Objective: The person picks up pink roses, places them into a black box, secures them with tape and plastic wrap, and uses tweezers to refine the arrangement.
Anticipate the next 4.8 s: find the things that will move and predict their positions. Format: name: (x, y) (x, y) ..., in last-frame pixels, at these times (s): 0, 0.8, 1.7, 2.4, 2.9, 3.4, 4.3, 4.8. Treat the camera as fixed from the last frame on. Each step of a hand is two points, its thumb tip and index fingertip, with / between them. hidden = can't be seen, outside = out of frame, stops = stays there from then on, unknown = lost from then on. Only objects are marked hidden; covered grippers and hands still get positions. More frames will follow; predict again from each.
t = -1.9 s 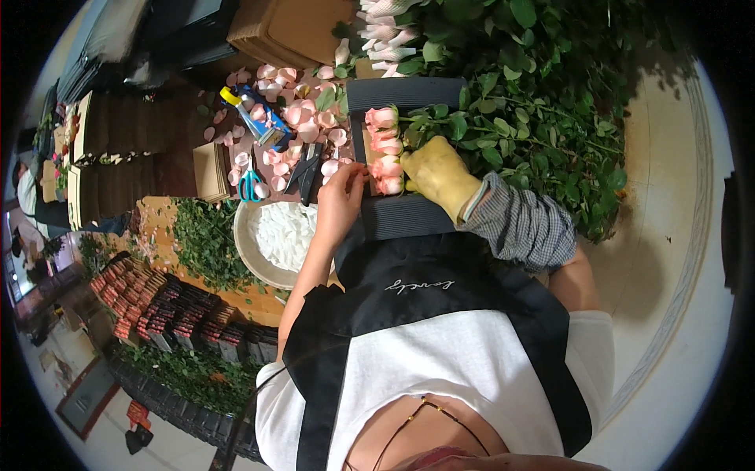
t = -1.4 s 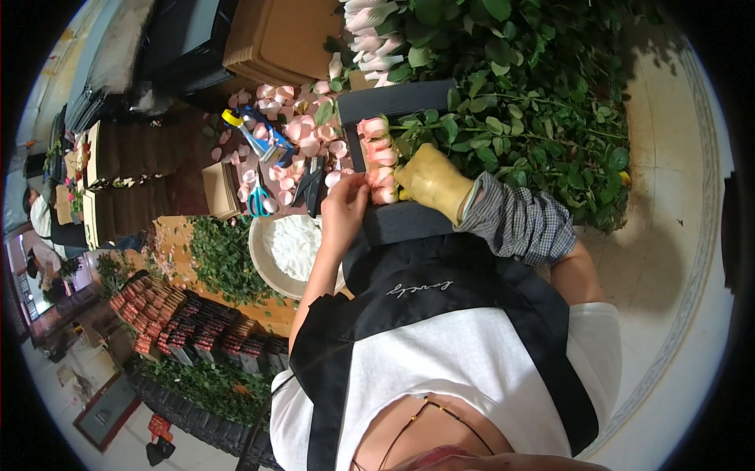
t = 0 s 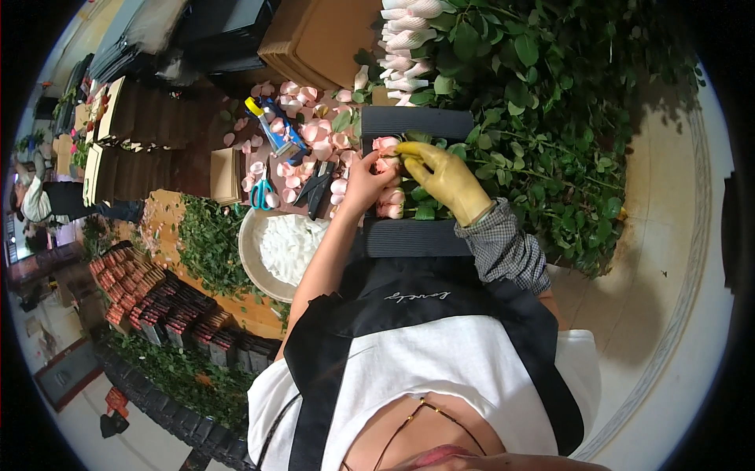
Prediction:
bunch of pink roses: (389, 177) (389, 183) (397, 181) (395, 182) (397, 182) (398, 182) (386, 177) (383, 148)
brown cardboard divider: (222, 175) (222, 175) (222, 175) (222, 175) (222, 175) (223, 168) (350, 196) (373, 195)
left hand: (395, 169)/(387, 159) (326, 179)/(326, 174) (380, 159)/(377, 149) (382, 155)/(379, 150) (344, 171)/(339, 171) (229, 173)/(201, 168) (332, 180)/(347, 172) (361, 174)/(369, 168)
right hand: (407, 163)/(402, 143) (404, 162)/(403, 148) (413, 163)/(410, 143) (412, 162)/(409, 142) (413, 161)/(412, 143) (416, 160)/(410, 141) (409, 158)/(402, 146) (405, 158)/(405, 161)

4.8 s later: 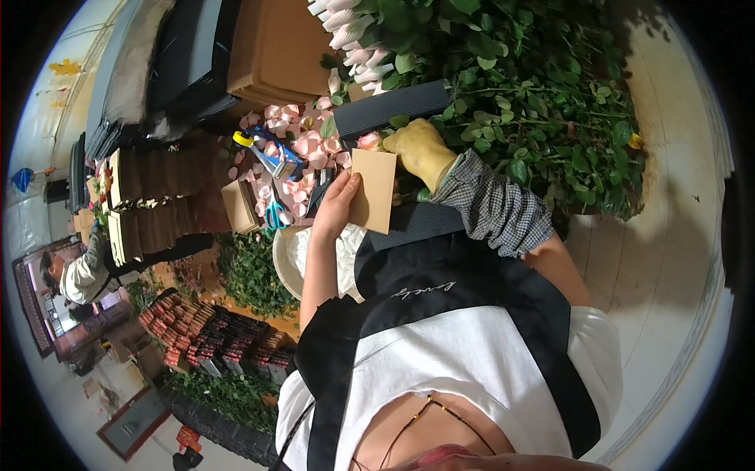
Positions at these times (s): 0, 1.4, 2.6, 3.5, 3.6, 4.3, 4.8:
brown cardboard divider: (372, 190) (387, 168) (378, 146) hidden hidden hidden hidden
black stapler: (321, 191) (321, 191) (321, 191) (321, 191) (321, 191) (328, 192) (360, 201)
left hand: (353, 174)/(363, 165) (402, 193)/(383, 146) (392, 198)/(390, 155) (392, 185)/(375, 169) (392, 182)/(376, 169) (337, 212)/(317, 196) (353, 228)/(337, 191)
right hand: (394, 146)/(396, 149) (409, 225)/(390, 203) (387, 128)/(378, 101) (442, 153)/(432, 130) (431, 143)/(419, 118) (415, 182)/(391, 166) (416, 183)/(404, 172)

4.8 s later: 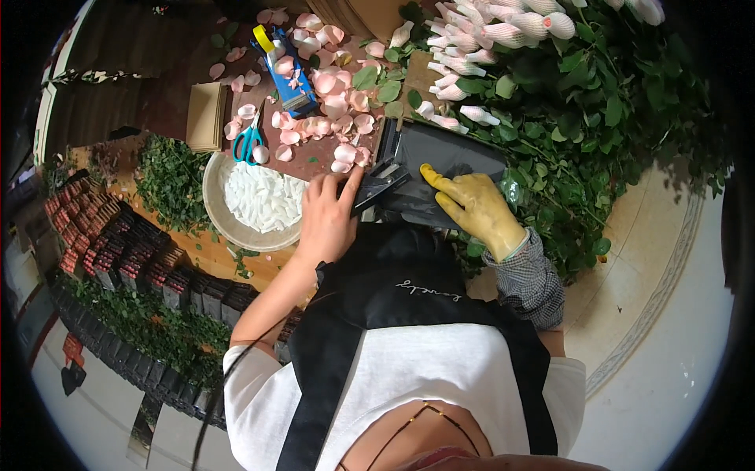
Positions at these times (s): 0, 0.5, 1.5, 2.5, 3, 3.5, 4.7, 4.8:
black corrugated bouquet wrapper: (442, 173) (437, 173) (439, 176) (456, 181) (444, 175) stops
black stapler: (377, 186) (350, 200) (369, 146) (498, 232) (476, 206) (483, 212) (320, 145) (317, 142)
left hand: (350, 207)/(357, 163) (350, 223)/(340, 184) (373, 152)/(377, 162) (443, 204)/(469, 174) (439, 191)/(449, 178) (503, 286)/(512, 274) (210, 434)/(241, 452) (207, 436)/(239, 448)
right hand: (442, 198)/(435, 180) (446, 192)/(430, 165) (445, 193)/(432, 173) (486, 255)/(488, 251) (472, 238)/(469, 223) (476, 237)/(468, 225) (323, 149)/(322, 148) (311, 103)/(315, 90)

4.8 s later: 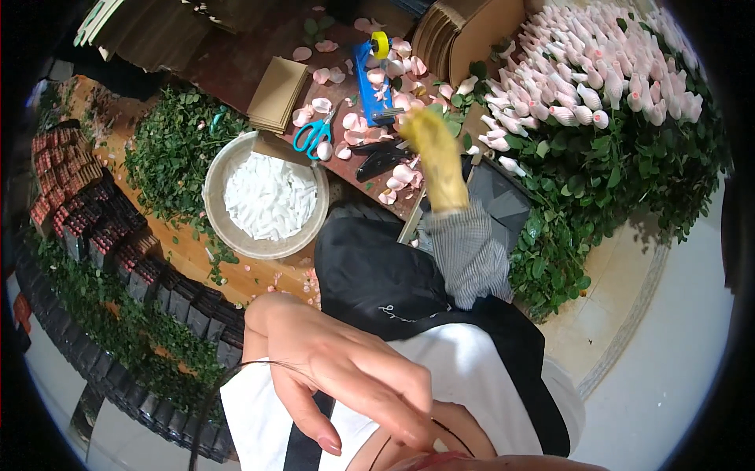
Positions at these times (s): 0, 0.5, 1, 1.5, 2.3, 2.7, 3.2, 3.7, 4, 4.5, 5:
black corrugated bouquet wrapper: (495, 206) (495, 206) (495, 206) (495, 206) (495, 206) (495, 206) (495, 206) (486, 204) (477, 195) (473, 200) hidden
strip of clear tape: hidden hidden hidden hidden (375, 150) (506, 223) (514, 260) (511, 248) (497, 233) hidden hidden
left hand: (333, 452)/(418, 443) (303, 430)/(377, 437) (410, 278)/(398, 268) (367, 174)/(364, 176) (388, 121)/(387, 131) (518, 173)/(510, 177) (497, 255)/(521, 244) (513, 225)/(517, 222) (506, 219)/(527, 208) (440, 180)/(443, 165) (525, 294)/(523, 289)
right hand: (414, 119)/(411, 110) (395, 126)/(390, 138) (498, 183)/(488, 206) (469, 168)/(472, 185) (381, 180)/(368, 188) (516, 265)/(496, 264) (532, 267)/(515, 264) (521, 265)/(509, 261) (483, 240)/(470, 237) (461, 244)/(454, 235) unknown

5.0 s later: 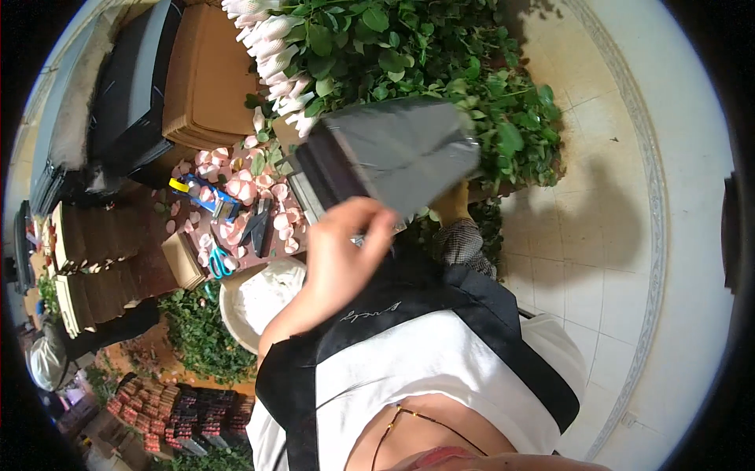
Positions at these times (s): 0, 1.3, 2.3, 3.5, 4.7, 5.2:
black corrugated bouquet wrapper: hidden (455, 221) hidden hidden hidden (421, 462)
bunch of pink roses: hidden (496, 176) hidden hidden hidden (413, 463)
brown cardboard divider: hidden (415, 219) hidden hidden hidden (441, 440)
metal tweezers: hidden hidden hidden (292, 190) hidden outside
left hand: (382, 220)/(378, 217) (392, 174)/(389, 121) (370, 240)/(368, 238) (304, 206)/(303, 208) (357, 425)/(347, 425) outside

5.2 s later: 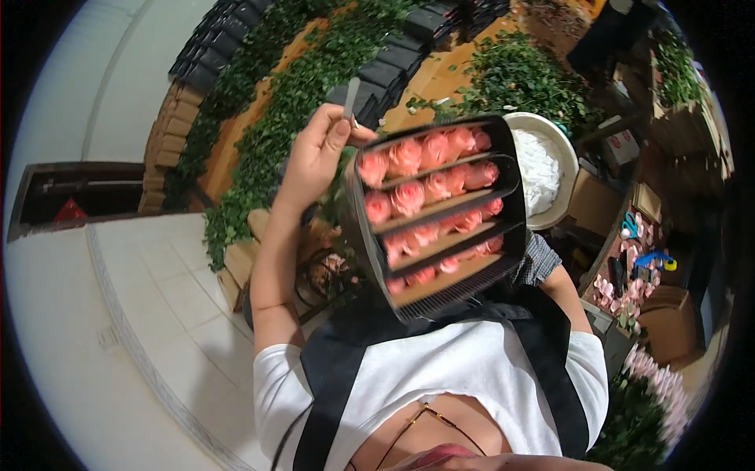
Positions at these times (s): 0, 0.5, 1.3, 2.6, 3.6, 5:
black corrugated bouquet wrapper: (434, 215) (441, 311) (443, 312) (443, 305) (452, 304) (460, 315)
bunch of pink roses: (427, 194) (423, 288) (429, 294) (427, 278) (436, 275) (446, 282)
brown cardboard divider: (448, 279) (470, 361) (464, 371) (479, 357) (479, 356) (484, 366)
metal tweezers: (352, 100) (489, 193) (525, 205) (553, 234) (589, 190) (574, 253)
left hand: (343, 118)/(356, 124) (480, 206)/(472, 209) (500, 214)/(495, 220) (504, 211)/(501, 206) (508, 208)/(501, 181) (508, 211)/(505, 207)

